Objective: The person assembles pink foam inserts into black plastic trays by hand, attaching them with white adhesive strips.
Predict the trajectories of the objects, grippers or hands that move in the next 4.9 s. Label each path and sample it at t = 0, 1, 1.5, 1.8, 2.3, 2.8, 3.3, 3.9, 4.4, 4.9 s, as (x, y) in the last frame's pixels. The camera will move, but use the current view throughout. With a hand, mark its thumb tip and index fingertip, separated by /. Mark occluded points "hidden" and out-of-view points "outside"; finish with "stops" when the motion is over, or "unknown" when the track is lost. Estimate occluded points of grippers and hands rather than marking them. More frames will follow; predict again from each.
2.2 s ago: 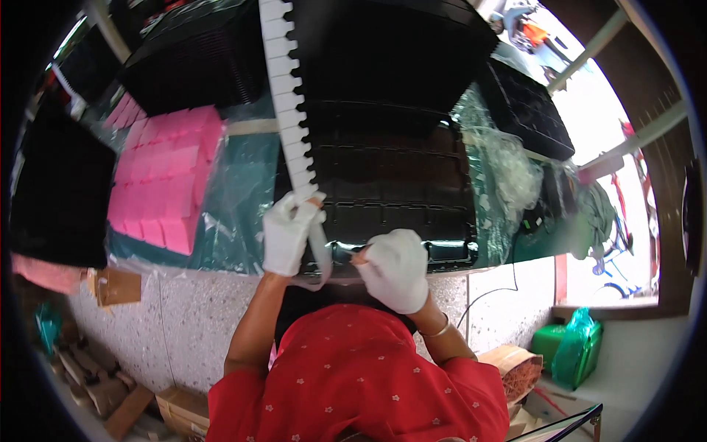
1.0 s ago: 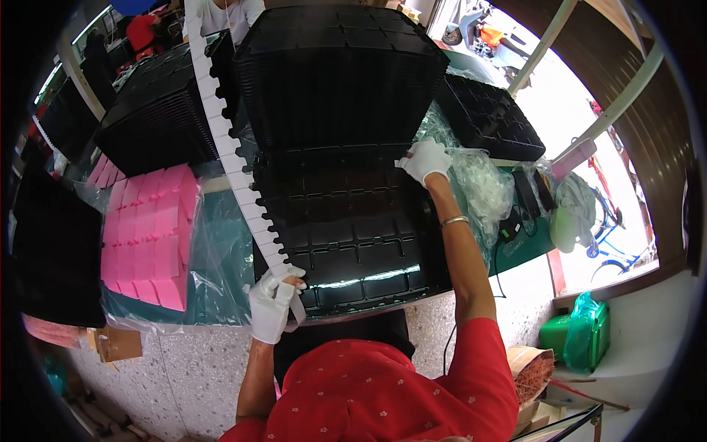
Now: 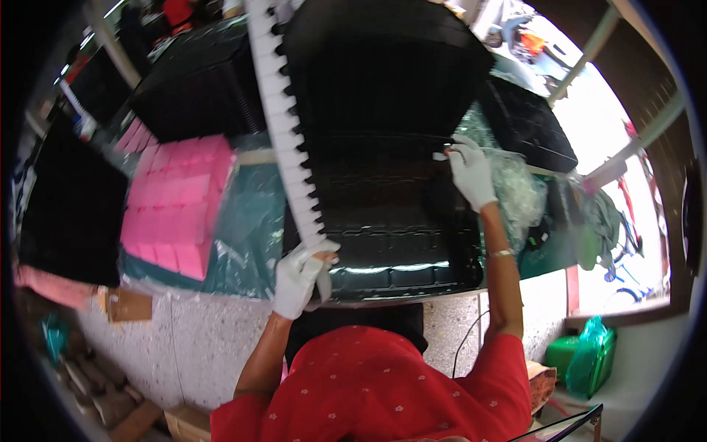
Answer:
long white adhesive tab strip: (283, 127) (327, 138) (276, 138) (266, 128) (271, 124) (277, 134) (307, 134) (241, 189) (256, 188) (311, 170)
small white adhesive tab: hidden (356, 237) (337, 161) (326, 152) (327, 152) hidden hidden (317, 153) stops
left hand: (321, 254)/(333, 250) (345, 226)/(344, 223) (289, 239)/(290, 245) (275, 241)/(281, 245) (280, 241)/(283, 241) (283, 225)/(290, 224) (321, 224)/(325, 224) (256, 273)/(266, 268) (269, 274)/(282, 270) (319, 260)/(329, 257)
right hand: (448, 156)/(444, 153) (368, 247)/(371, 243) (347, 158)/(349, 156) (331, 147)/(335, 146) (334, 144)/(338, 139) (319, 181)/(320, 170) (339, 246)/(343, 241) (332, 259)/(334, 256) (329, 264)/(329, 248) (344, 269)/(346, 254)

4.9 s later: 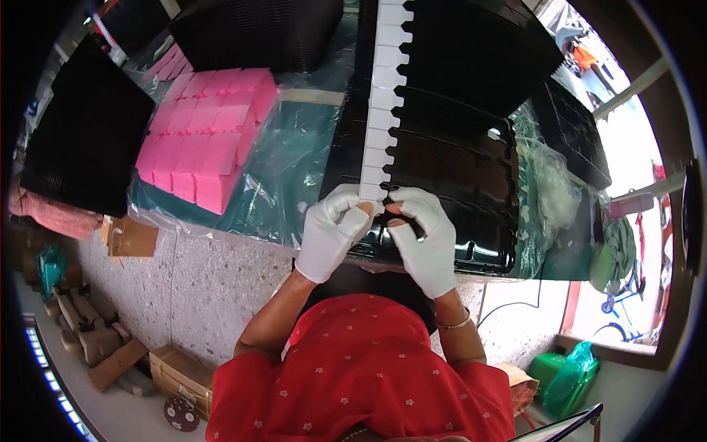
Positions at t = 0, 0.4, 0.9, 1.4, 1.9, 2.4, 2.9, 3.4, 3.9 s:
long white adhesive tab strip: (381, 110) (417, 115) (351, 80) (266, 39) (344, 54) (329, 60) stops
small white adhesive tab: hidden hidden (501, 239) (480, 234) (486, 234) (486, 234) (486, 234) hidden hidden
left hand: (364, 210)/(375, 209) (409, 213)/(414, 205) (341, 156)/(349, 153) (268, 94)/(267, 102) (299, 79)/(290, 64) (440, 260)/(465, 235) (467, 285)/(480, 260) (468, 274)/(481, 244) (469, 276)/(480, 246)
right hand: (389, 224)/(396, 209) (425, 222)/(436, 219) (503, 246)/(508, 245) (488, 235)/(493, 236) (481, 256)/(491, 240) (508, 267)/(515, 248) (503, 266)/(506, 252) (498, 242)/(498, 228) (501, 246)/(498, 233)

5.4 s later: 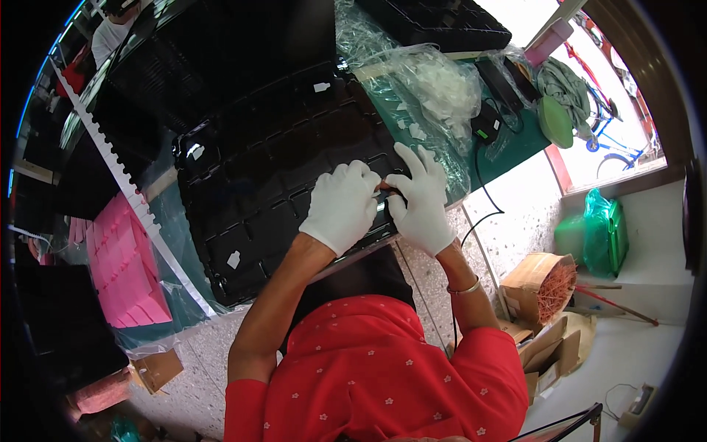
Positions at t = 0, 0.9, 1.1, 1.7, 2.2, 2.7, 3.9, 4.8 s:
left hand: (369, 201)/(370, 189) (375, 236)/(373, 209) (372, 248)/(369, 216) (352, 256)/(349, 228) (231, 278)/(219, 263) (257, 275)/(245, 256) (269, 292)/(253, 275) (238, 263)/(230, 257)
right hand: (396, 194)/(388, 184) (389, 191)/(388, 185) (383, 191)/(386, 189) (451, 85)/(453, 80) (286, 244)/(274, 237) (267, 235)/(260, 236) (252, 250)/(255, 246) (472, 83)/(470, 78)

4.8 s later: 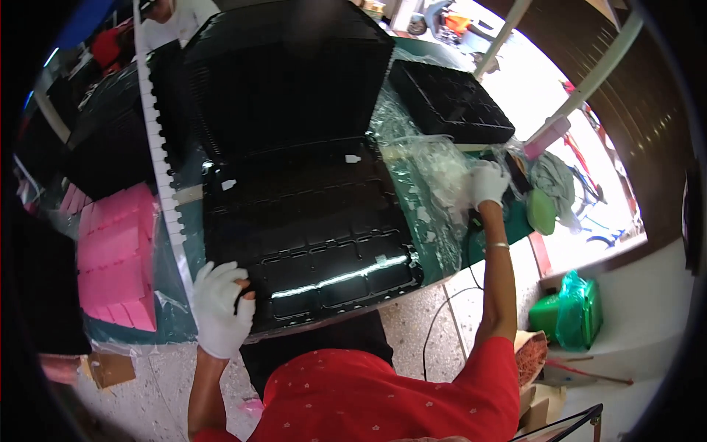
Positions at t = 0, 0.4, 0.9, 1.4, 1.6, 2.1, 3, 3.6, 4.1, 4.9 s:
left hand: (248, 296)/(242, 288) (341, 191)/(342, 172) (346, 181)/(349, 166) (346, 181)/(347, 164) (348, 181)/(347, 165) (354, 158)/(347, 158) (339, 165)/(341, 161) (349, 187)/(346, 164) (345, 185)/(338, 168) (289, 196)/(286, 173)
right hand: (471, 172)/(471, 167) (369, 164)/(364, 156) (366, 161)/(361, 156) (359, 165)/(358, 162) (360, 164)/(355, 164) (370, 163)/(363, 162) (356, 161)/(350, 160) (355, 159)/(355, 158) (349, 165)/(348, 164) (464, 162)/(467, 156)

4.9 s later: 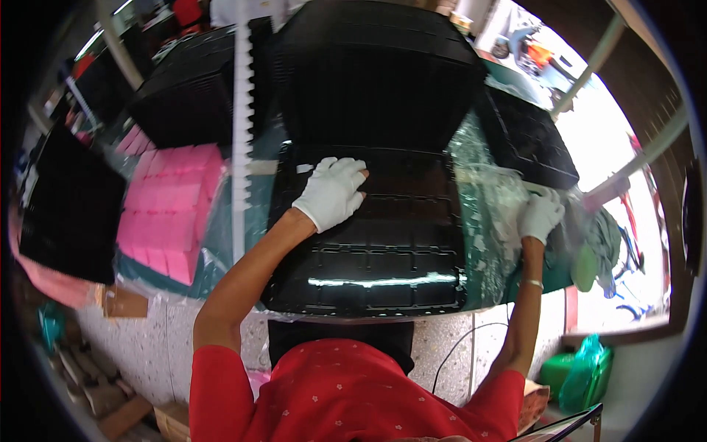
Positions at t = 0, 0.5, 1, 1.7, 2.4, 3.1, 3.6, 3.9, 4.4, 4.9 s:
pink foam insert sheet: hidden hidden hidden hidden hidden hidden (173, 211) (173, 207) (206, 253) (211, 251)
small white adhesive tab: (304, 168) (304, 168) hidden hidden (342, 161) hidden hidden hidden hidden hidden
left hand: (359, 196)/(361, 174) (307, 191)/(304, 174) (312, 195)/(307, 176) (314, 197)/(308, 175) (309, 194)/(296, 170) (287, 288)/(286, 265) (200, 298)/(204, 287) (180, 285)/(202, 267) (132, 325)/(158, 278) (165, 298)/(171, 283)
right hand: (527, 202)/(531, 197) (332, 172)/(327, 166) (327, 170)/(326, 171) (324, 168)/(328, 168) (362, 158)/(369, 159) (419, 213)/(413, 196) (200, 218)/(215, 214) (198, 209)/(209, 192) (270, 266)/(263, 248) (234, 234)/(237, 241)

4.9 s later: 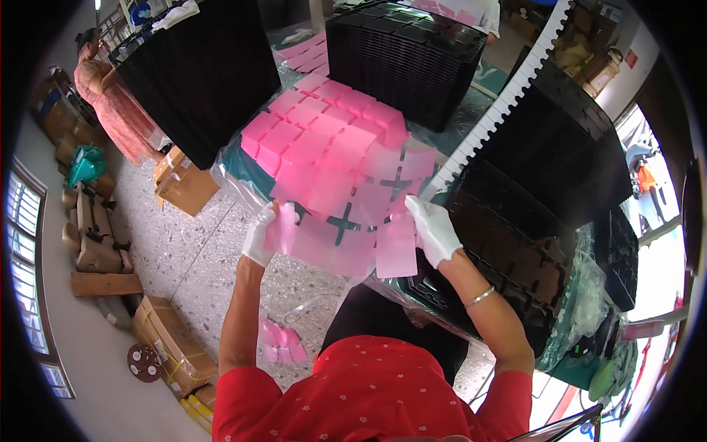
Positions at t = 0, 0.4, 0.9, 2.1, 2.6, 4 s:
pink foam insert sheet: (351, 199) (385, 211) (513, 244) (511, 256) stops
left hand: (271, 213)/(284, 202) (282, 215)/(294, 206) (449, 246)/(453, 240) (431, 242)/(430, 223) (433, 245)/(432, 226) (428, 241)/(430, 221)
right hand: (406, 200)/(396, 207) (452, 226)/(443, 226) (569, 288)/(562, 283) (545, 291)/(557, 284) (548, 291)/(559, 283) (557, 322)/(565, 313)

